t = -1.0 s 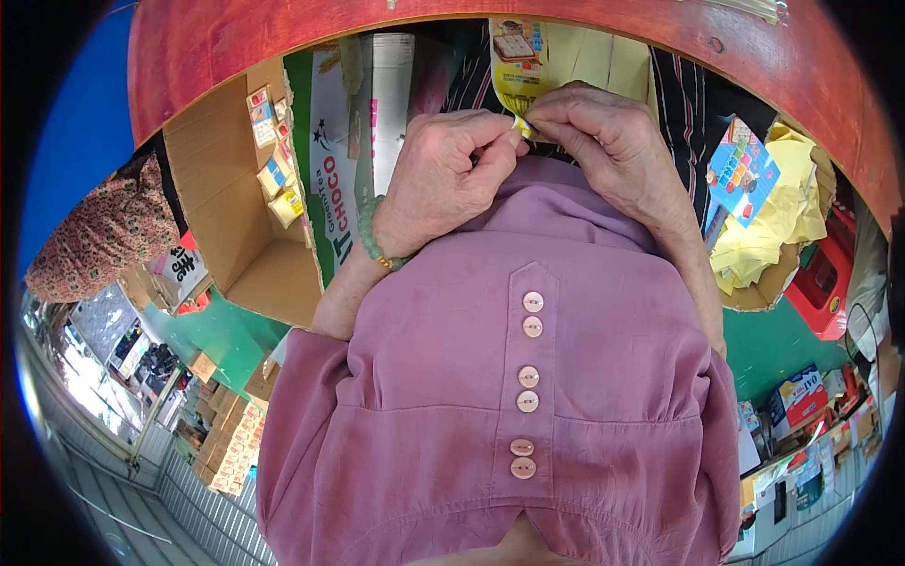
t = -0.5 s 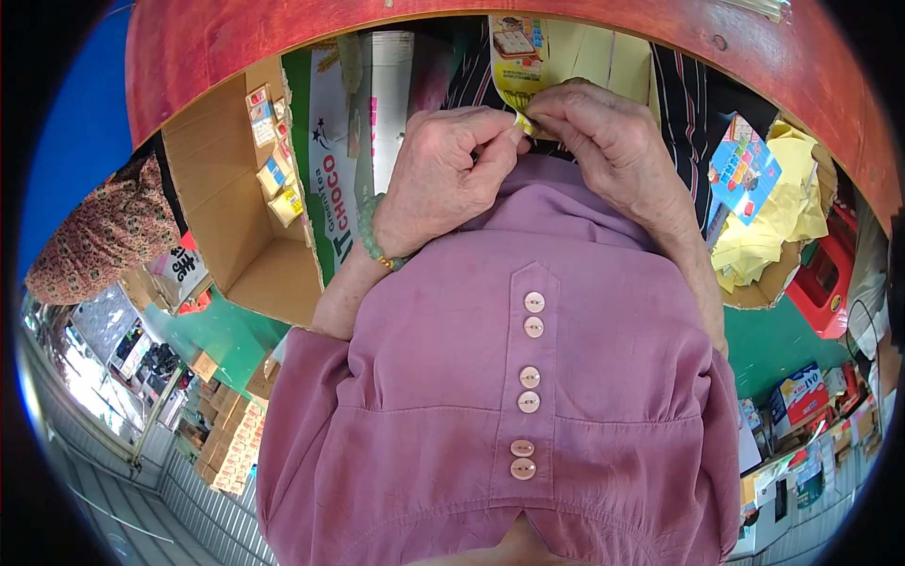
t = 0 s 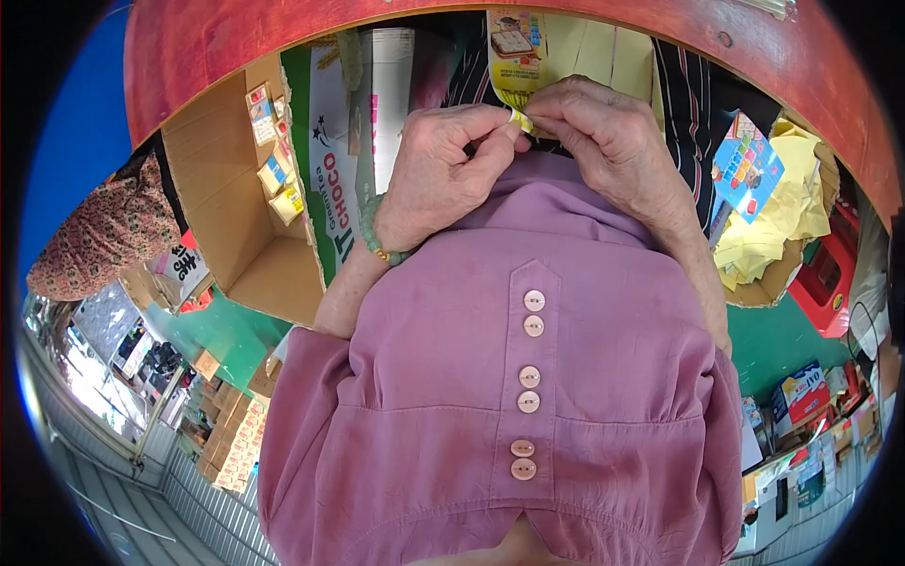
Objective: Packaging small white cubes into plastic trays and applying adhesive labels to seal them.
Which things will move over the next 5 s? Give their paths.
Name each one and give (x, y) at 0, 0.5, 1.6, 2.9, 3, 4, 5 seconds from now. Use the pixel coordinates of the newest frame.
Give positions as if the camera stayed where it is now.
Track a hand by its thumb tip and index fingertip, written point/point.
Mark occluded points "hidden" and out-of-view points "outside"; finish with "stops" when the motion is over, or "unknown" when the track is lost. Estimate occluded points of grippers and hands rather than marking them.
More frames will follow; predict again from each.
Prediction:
yellow printed adhesive label: (516, 50) (513, 49) (509, 47) (779, 168) (773, 179) (444, 156) (505, 167)
pale yellow label backing sheet: (591, 50) (588, 48) (586, 45) (535, 62) (533, 65) (556, 55) (556, 55)
left hand: (509, 132)/(517, 134) (505, 125)/(515, 133) (504, 126)/(508, 126) (433, 96)/(428, 98) (438, 99)/(426, 90) (350, 207)/(352, 191) (353, 176)/(358, 154)
right hand: (547, 124)/(539, 111) (541, 128)/(531, 110) (538, 111)/(533, 103) (825, 250)/(817, 229) (808, 245)/(798, 227) (631, 118)/(590, 91) (657, 189)/(663, 170)

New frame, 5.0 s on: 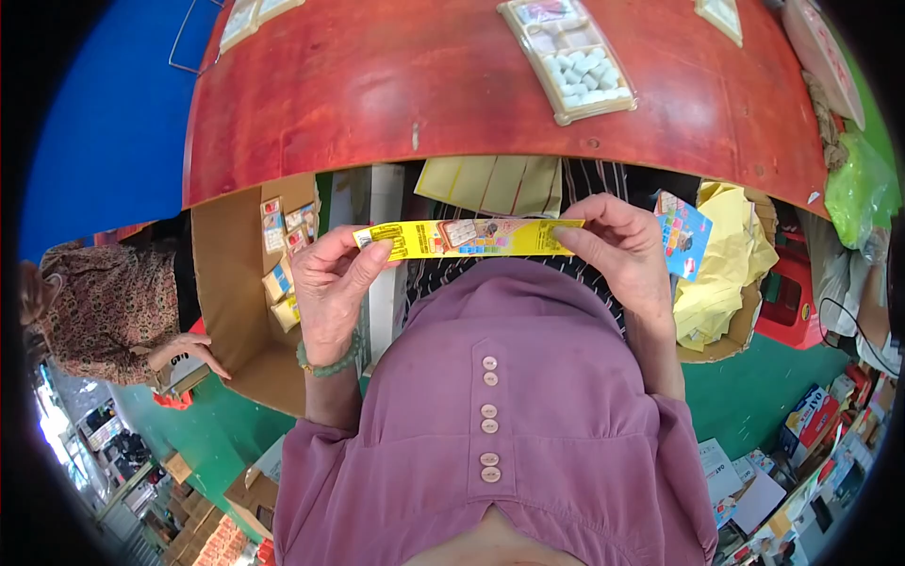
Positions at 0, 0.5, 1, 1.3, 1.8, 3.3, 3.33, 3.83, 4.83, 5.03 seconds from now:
yellow printed adhesive label: (470, 238) (551, 58) (542, 40) (545, 40) (557, 41) (571, 43) (567, 46) (513, 111) (417, 131) (432, 112)
plastic tray of white cubes: (568, 54) (568, 54) (568, 54) (568, 54) (568, 54) (550, 45) (549, 49) (488, 125) (419, 155) (433, 136)
left hand: (382, 245)/(385, 234) (479, 64)/(472, 65) (489, 46)/(480, 49) (492, 45)/(481, 48) (506, 49)/(484, 49) (547, 54)/(515, 48) (541, 58)/(509, 51) (477, 128)/(438, 138) (426, 135)/(417, 138) (421, 131)/(412, 138)
right hand: (562, 237)/(562, 224) (634, 45)/(635, 51) (601, 21)/(611, 33) (600, 21)/(608, 29) (606, 27)/(613, 34) (569, 113)/(571, 41) (559, 119)/(564, 46) (542, 161)/(508, 111) (478, 211)/(443, 127) (497, 115)/(476, 72)

